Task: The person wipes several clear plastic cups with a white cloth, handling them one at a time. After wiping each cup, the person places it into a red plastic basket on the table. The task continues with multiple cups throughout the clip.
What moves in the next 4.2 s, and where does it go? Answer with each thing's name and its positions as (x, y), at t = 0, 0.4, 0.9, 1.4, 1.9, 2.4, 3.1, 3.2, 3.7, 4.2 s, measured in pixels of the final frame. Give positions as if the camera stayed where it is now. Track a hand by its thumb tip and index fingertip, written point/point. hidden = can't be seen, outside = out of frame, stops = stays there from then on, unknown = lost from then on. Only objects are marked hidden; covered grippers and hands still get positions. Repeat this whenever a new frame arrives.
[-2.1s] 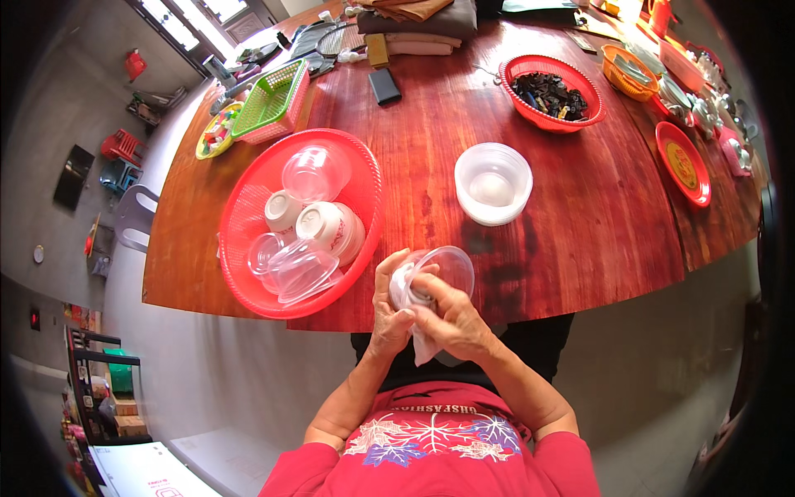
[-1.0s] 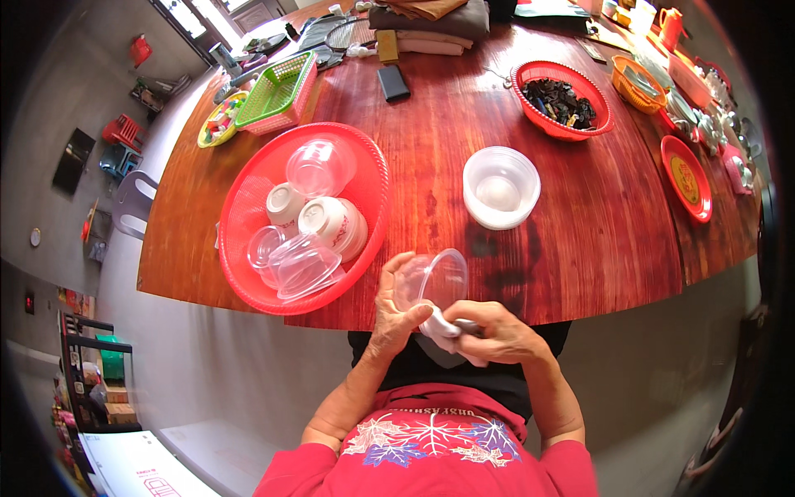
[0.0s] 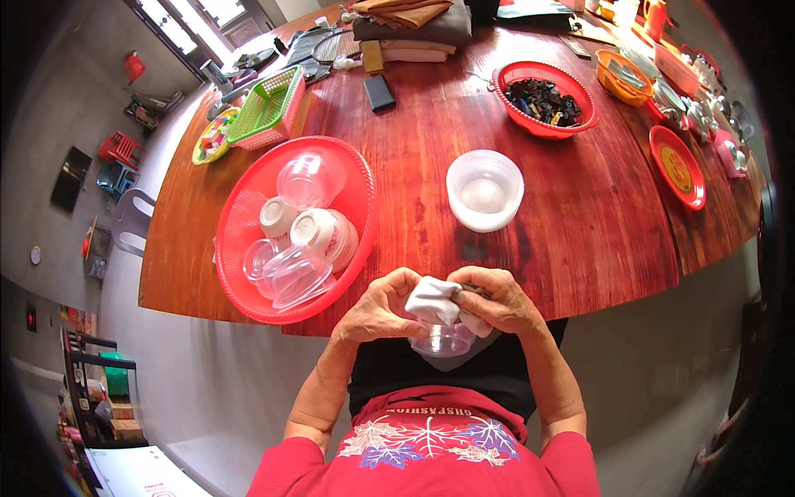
white cloth: (437, 302) (448, 247) (450, 268) (423, 298) (432, 280) (437, 279) (410, 280) (423, 266) (418, 277) (499, 273)
clear plastic cup: (442, 331) (438, 285) (449, 298) (429, 312) (438, 310) (435, 306) (421, 309) (420, 301) (421, 303) (413, 288)
left hand: (430, 333)/(435, 285) (449, 301)/(432, 300) (464, 337)/(466, 316) (447, 337)/(449, 313) (437, 328)/(442, 285) (437, 340)/(431, 329) (395, 292)/(414, 271) (398, 286)/(412, 266) (402, 294)/(416, 277) (395, 292)/(403, 283)
right hand: (457, 295)/(448, 289) (462, 264)/(459, 248) (447, 257)/(446, 258) (428, 319)/(425, 305) (435, 277)/(434, 266) (437, 265)/(432, 267) (433, 289)/(434, 267) (448, 275)/(446, 258) (433, 301)/(433, 287) (516, 271)/(519, 243)

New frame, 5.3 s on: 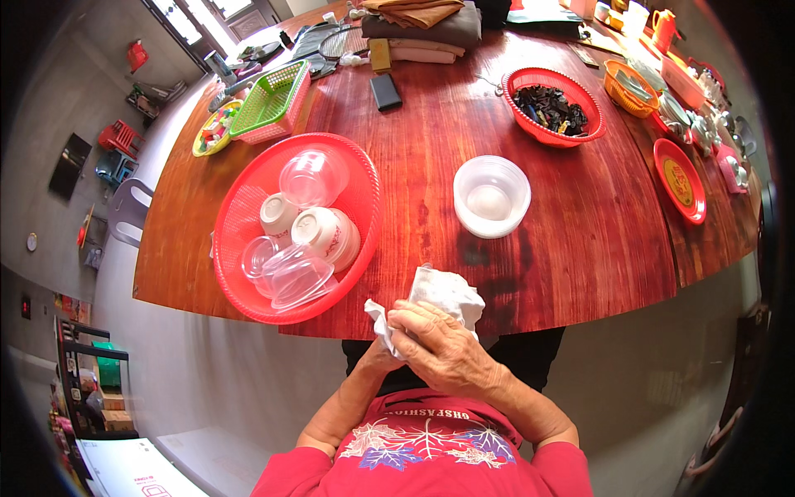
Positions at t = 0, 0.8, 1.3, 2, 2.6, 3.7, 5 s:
white cloth: (437, 302) (414, 313) (454, 266) (427, 281) (445, 297) (475, 258) (469, 301)
clear plastic cup: (432, 296) (427, 292) (420, 301) (432, 316) (427, 287) (426, 278) (455, 279)
left hand: (437, 337)/(435, 293) (409, 303)/(433, 287) (431, 341)/(421, 330) (427, 332)/(430, 311) (419, 294)/(421, 288) (396, 269)/(421, 266) (444, 290)/(432, 253)
right hand: (408, 353)/(399, 332) (417, 347)/(409, 327) (465, 272)/(452, 248) (445, 305)/(435, 274) (453, 327)/(448, 301) (481, 275)/(472, 254) (459, 315)/(458, 297)

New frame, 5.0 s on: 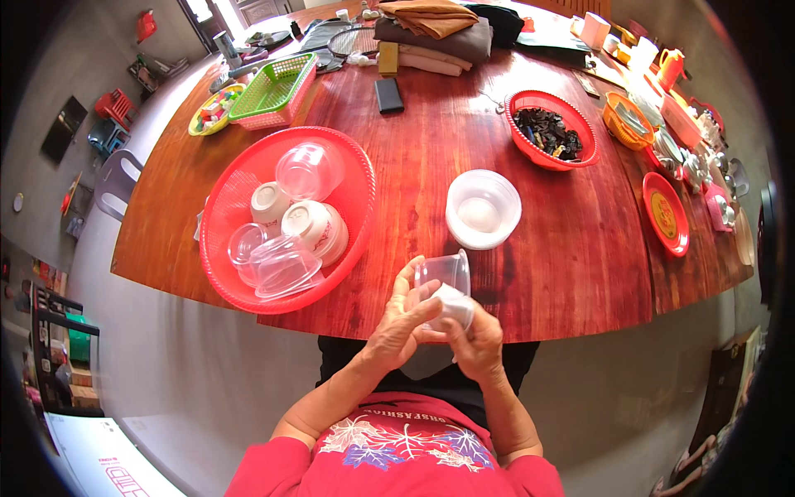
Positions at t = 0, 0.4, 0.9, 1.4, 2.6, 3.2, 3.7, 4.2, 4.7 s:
white cloth: (452, 308) (438, 316) (430, 302) (442, 311) (476, 334) (478, 339) (470, 341) (473, 334) (466, 279)
clear plastic cup: (441, 286) (422, 297) (420, 306) (447, 311) (262, 188) (256, 198) stops
clear plastic cup: (284, 265) (284, 265) (284, 265) (284, 265) (284, 265) (284, 265) (287, 265) (266, 247) (424, 303)
left hand: (430, 295)/(418, 259) (385, 273)/(426, 271) (391, 277)/(426, 275) (425, 292)/(437, 270) (282, 193)/(247, 163) (268, 194)/(244, 174) (306, 269)/(281, 234) (293, 268)/(234, 216) (452, 339)/(396, 272)
right hand: (441, 321)/(442, 304) (457, 330)/(453, 318) (437, 320)/(438, 306) (426, 324)/(427, 303) (490, 329)/(480, 314) (490, 334)/(481, 320) (481, 335)/(474, 327) (484, 327)/(478, 315) (464, 284)/(459, 262)

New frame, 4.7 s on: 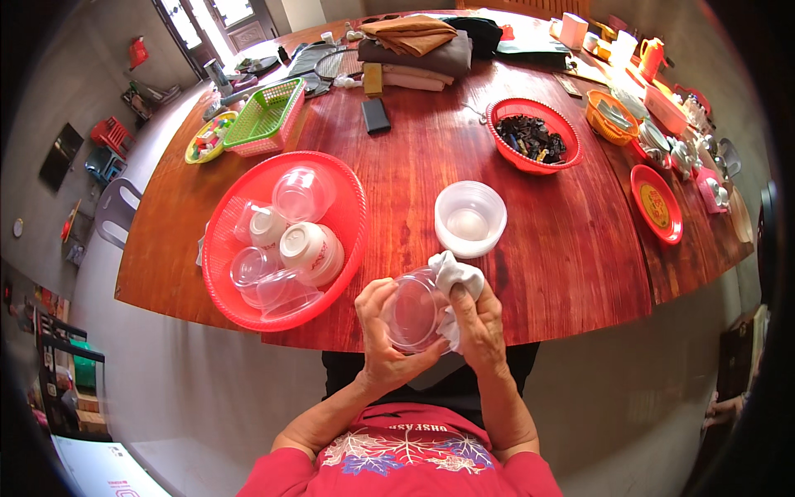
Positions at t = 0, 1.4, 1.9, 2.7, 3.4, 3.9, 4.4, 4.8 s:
white cloth: (456, 286) (440, 257) (455, 324) (416, 283) (432, 283) (429, 285) (397, 307) (443, 302)
clear plastic cup: (416, 311) (426, 306) (397, 296) (417, 313) (410, 297) (412, 309) (410, 319) (411, 307)
left hand: (447, 344)/(388, 283) (433, 343)/(424, 338) (389, 309)/(388, 310) (409, 322)/(420, 319) (378, 296)/(396, 287) (384, 300)/(406, 297) (386, 304)/(410, 290) (370, 303)/(390, 289)
right hand: (453, 290)/(448, 270) (447, 271)/(440, 250) (450, 340)/(453, 323) (422, 290)/(423, 275) (429, 317)/(431, 298) (443, 280)/(435, 264) (417, 325)/(409, 310) (455, 286)/(444, 277)

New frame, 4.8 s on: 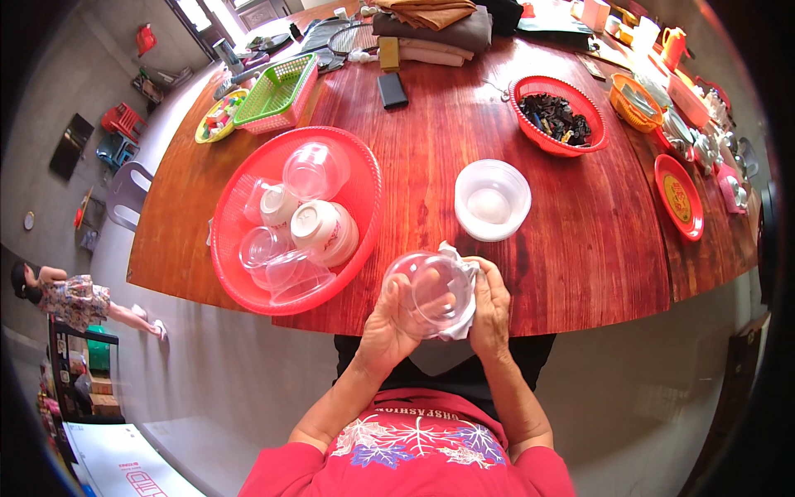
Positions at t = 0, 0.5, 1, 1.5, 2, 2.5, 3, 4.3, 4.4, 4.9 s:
white cloth: (462, 288) (426, 306) (456, 336) (430, 360) (418, 306) (423, 297) (458, 280) (401, 310) (400, 318) (437, 288)
clear plastic cup: (429, 293) (429, 274) (445, 285) (434, 298) (432, 306) (418, 307) (425, 309) stops
left hand: (385, 287)/(407, 273) (383, 275)/(405, 260) (400, 279)/(424, 268) (393, 284)/(429, 271) (389, 279)/(430, 273) (371, 279)/(421, 272) (385, 283)/(431, 281) (387, 279)/(422, 274) (386, 280)/(419, 270) (387, 272)/(430, 272)
right hand: (475, 272)/(464, 261) (433, 327)/(427, 315) (466, 307)/(459, 291) (426, 362)/(410, 332) (431, 320)/(433, 303) (440, 301)/(441, 291) (477, 288)/(479, 277) (413, 324)/(410, 308) (410, 330)/(398, 311) (432, 314)/(438, 285)

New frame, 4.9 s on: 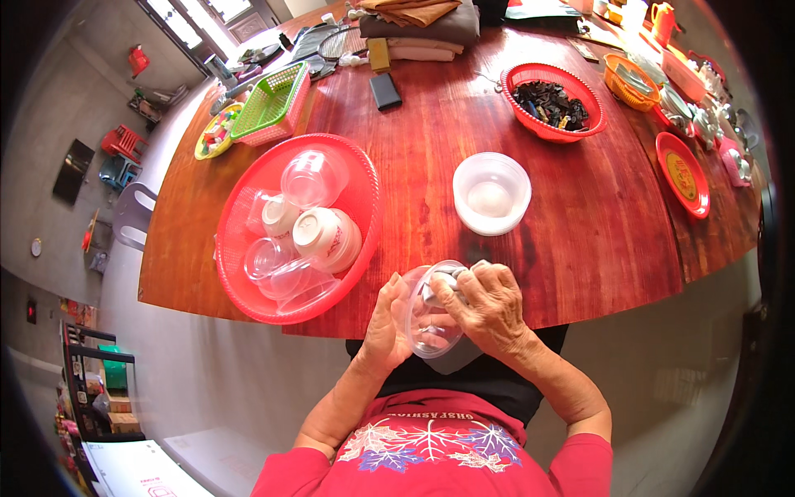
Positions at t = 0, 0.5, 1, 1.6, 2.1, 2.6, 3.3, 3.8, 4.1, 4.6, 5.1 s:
white cloth: (441, 287) (435, 325) (472, 261) (442, 264) (405, 307) (454, 269) (404, 326) (405, 315) (445, 366) (426, 326) (421, 322)
clear plastic cup: (434, 308) (426, 290) (437, 304) (430, 315) (424, 350) (429, 294) (435, 314) (435, 311) (429, 307) (428, 301) (432, 313)
left hand: (389, 274)/(434, 271) (382, 273)/(416, 265) (391, 283)/(434, 265) (391, 293)/(422, 268) (405, 333)/(438, 284) (431, 321)/(409, 257) (422, 338)/(417, 268) (414, 341)/(414, 265) (414, 333)/(407, 262) (435, 333)/(408, 260) (437, 353)/(417, 271)
right hand: (438, 313)/(441, 284) (439, 332)/(436, 311) (462, 270)/(473, 247) (450, 280)/(452, 251) (419, 325)/(410, 296) (457, 288)/(470, 258) (420, 343)/(416, 333) (410, 337)/(401, 325) (463, 366)/(453, 366) (444, 343)/(442, 325) (433, 340)/(430, 325)

